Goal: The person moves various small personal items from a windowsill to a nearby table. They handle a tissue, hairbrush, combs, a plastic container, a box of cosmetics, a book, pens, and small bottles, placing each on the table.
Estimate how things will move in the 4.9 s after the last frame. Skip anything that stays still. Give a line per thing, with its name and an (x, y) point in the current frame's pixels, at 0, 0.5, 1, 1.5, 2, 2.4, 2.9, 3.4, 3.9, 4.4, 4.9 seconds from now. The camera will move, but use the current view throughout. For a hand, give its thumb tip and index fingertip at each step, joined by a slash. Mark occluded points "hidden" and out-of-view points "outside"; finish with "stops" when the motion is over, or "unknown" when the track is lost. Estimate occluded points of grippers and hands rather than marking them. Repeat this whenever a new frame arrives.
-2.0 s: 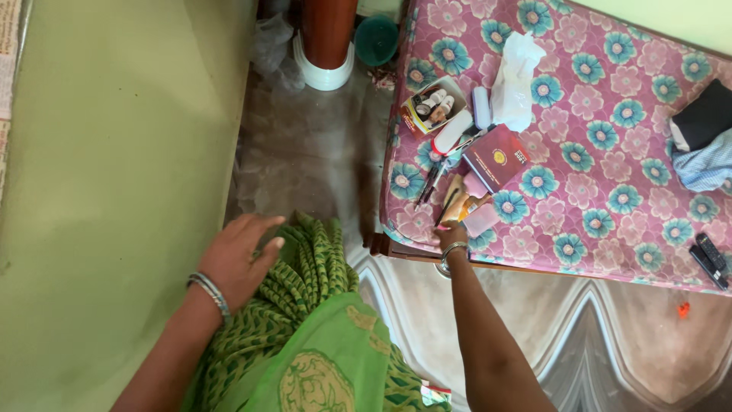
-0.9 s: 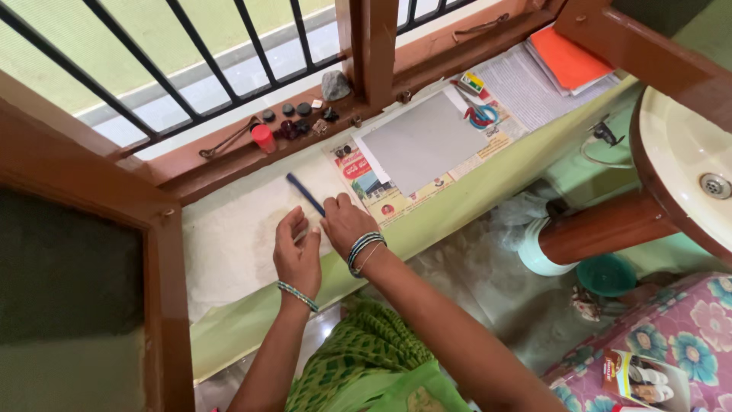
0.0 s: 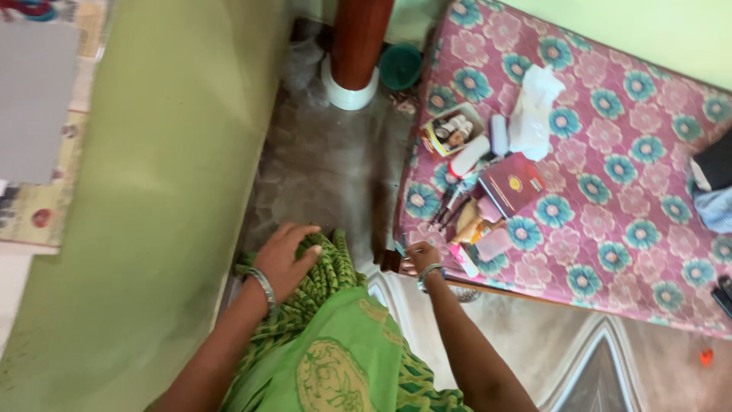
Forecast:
small red-capped bottle: outside outside outside outside outside outside (279, 214) (401, 254) (481, 240) hidden hidden
left hand: (316, 248)/(315, 228) (289, 253)/(284, 233) (46, 256)/(37, 230) outside outside outside (38, 217)/(34, 200) (381, 251)/(382, 232) (355, 242)/(356, 225) (195, 271)/(191, 250) outside
right hand: (405, 248)/(407, 248) (412, 239)/(411, 234) (202, 231)/(198, 224) outside outside outside (256, 232)/(254, 208) (393, 258)/(401, 245) (479, 244)/(494, 231) (359, 241)/(356, 234) outside

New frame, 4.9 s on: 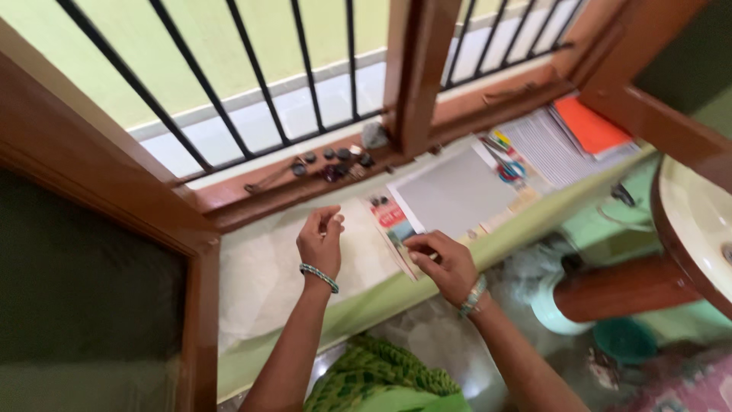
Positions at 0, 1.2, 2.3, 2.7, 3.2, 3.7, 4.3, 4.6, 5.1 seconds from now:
black hair clip: (366, 160) (366, 160) (366, 160) (366, 160) (366, 160) (366, 160) (366, 160) (366, 160) (379, 182)
left hand: (337, 215)/(338, 208) (360, 173)/(349, 158) (385, 202)/(388, 193) (536, 354)/(542, 337) outside outside (514, 361)/(517, 338) (417, 219)/(420, 205) (336, 177)/(335, 173)
right hand: (414, 255)/(409, 244) (416, 200)/(406, 203) (484, 267)/(462, 268) (538, 351)/(526, 347) outside outside (533, 401)/(530, 392) (470, 277)/(462, 264) (373, 183)/(374, 166)

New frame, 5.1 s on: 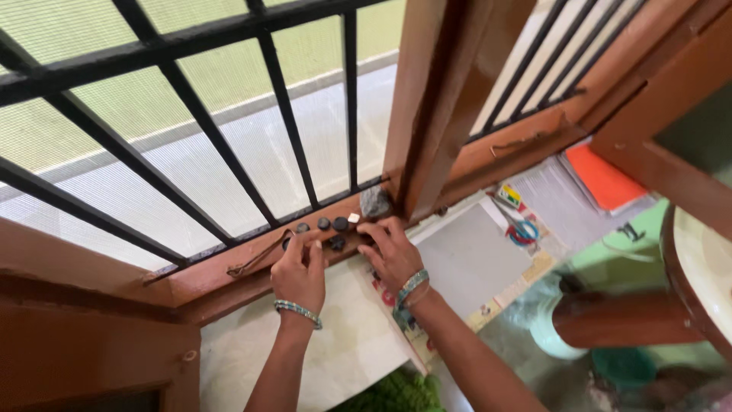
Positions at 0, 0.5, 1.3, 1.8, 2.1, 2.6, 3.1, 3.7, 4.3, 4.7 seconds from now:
black hair clip: (366, 238) (430, 257) (494, 365) hidden hidden hidden hidden hidden hidden hidden
black hair clip: (336, 243) (334, 240) (499, 370) hidden hidden hidden hidden hidden hidden hidden
grey stone: (375, 203) (375, 203) (375, 203) (375, 203) (375, 203) (375, 203) (370, 197) (367, 237) outside outside
left hand: (316, 240)/(315, 234) (346, 244)/(325, 239) (508, 383)/(513, 362) outside outside (471, 353)/(478, 337) (363, 296)/(360, 281) (358, 284)/(355, 270) outside outside
right hand: (360, 247)/(361, 226) (450, 254)/(437, 254) (498, 392)/(492, 355) outside outside (545, 371)/(545, 358) (378, 229)/(386, 190) (372, 254)/(372, 249) outside outside

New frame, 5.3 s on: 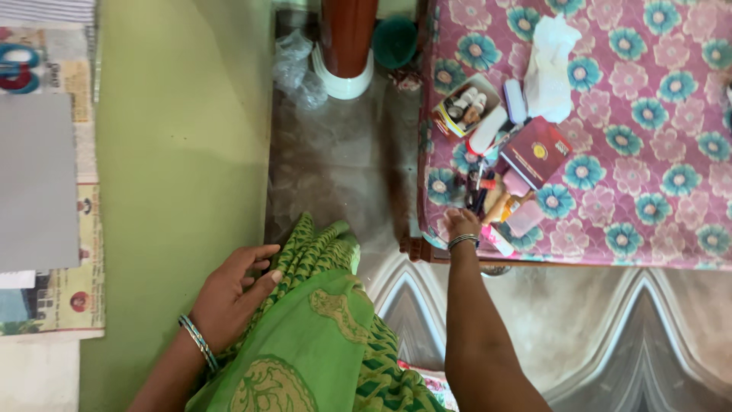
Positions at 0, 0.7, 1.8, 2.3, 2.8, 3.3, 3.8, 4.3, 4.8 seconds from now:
round black cap: outside outside outside outside outside (75, 330) (289, 271) (397, 240) hidden
left hand: (278, 274)/(276, 248) (43, 376)/(30, 345) outside outside outside outside (213, 250)/(233, 260) (382, 245)/(381, 216) (355, 255)/(354, 240)
right hand: (454, 209)/(456, 207) (76, 251)/(65, 243) outside outside outside outside (264, 270)/(251, 259) (401, 227)/(394, 230) (482, 220)/(481, 218)

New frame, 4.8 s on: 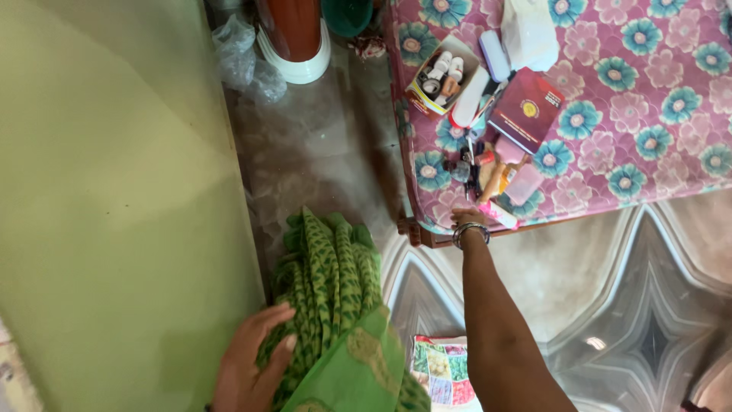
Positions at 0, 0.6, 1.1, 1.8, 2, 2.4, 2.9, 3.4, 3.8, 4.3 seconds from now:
small dark grey cap: outside outside outside outside outside outside outside (181, 360) hidden hidden
left hand: (288, 336)/(289, 311) outside/(139, 399) outside outside outside outside outside outside (259, 351)/(257, 324) (333, 308)/(333, 280)
right hand: (454, 211)/(452, 209) (390, 228)/(389, 221) outside outside outside outside outside (195, 305)/(186, 319) (363, 281)/(359, 287) (460, 248)/(459, 244)

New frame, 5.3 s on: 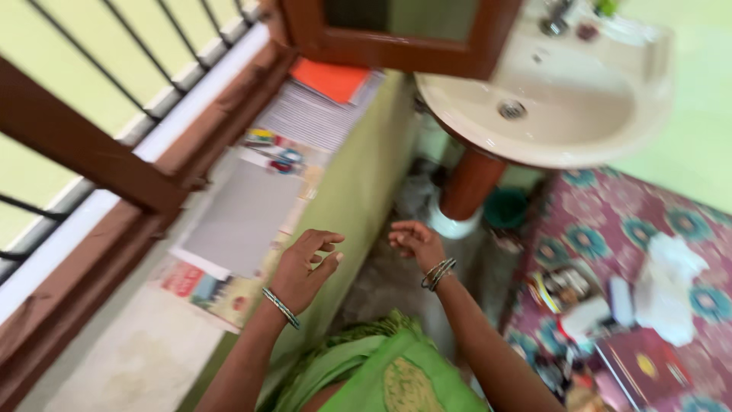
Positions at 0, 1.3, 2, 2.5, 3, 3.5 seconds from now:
dark red curved clip: hidden (253, 222) (247, 225) (244, 226) (246, 232) (252, 238)
blue-handled scissors: (284, 158) (284, 158) (284, 164) (285, 168) (287, 162) (248, 223)
left hand: (337, 259)/(340, 242) (213, 179)/(233, 180) (196, 181)/(230, 179) (205, 186)/(226, 185) (214, 188)/(227, 181) (211, 189)/(233, 192)
right hand: (401, 235)/(397, 227) (251, 148)/(240, 121) (238, 147)/(244, 141) (260, 173)/(258, 146) (263, 160)/(266, 152) (243, 230)/(220, 201)

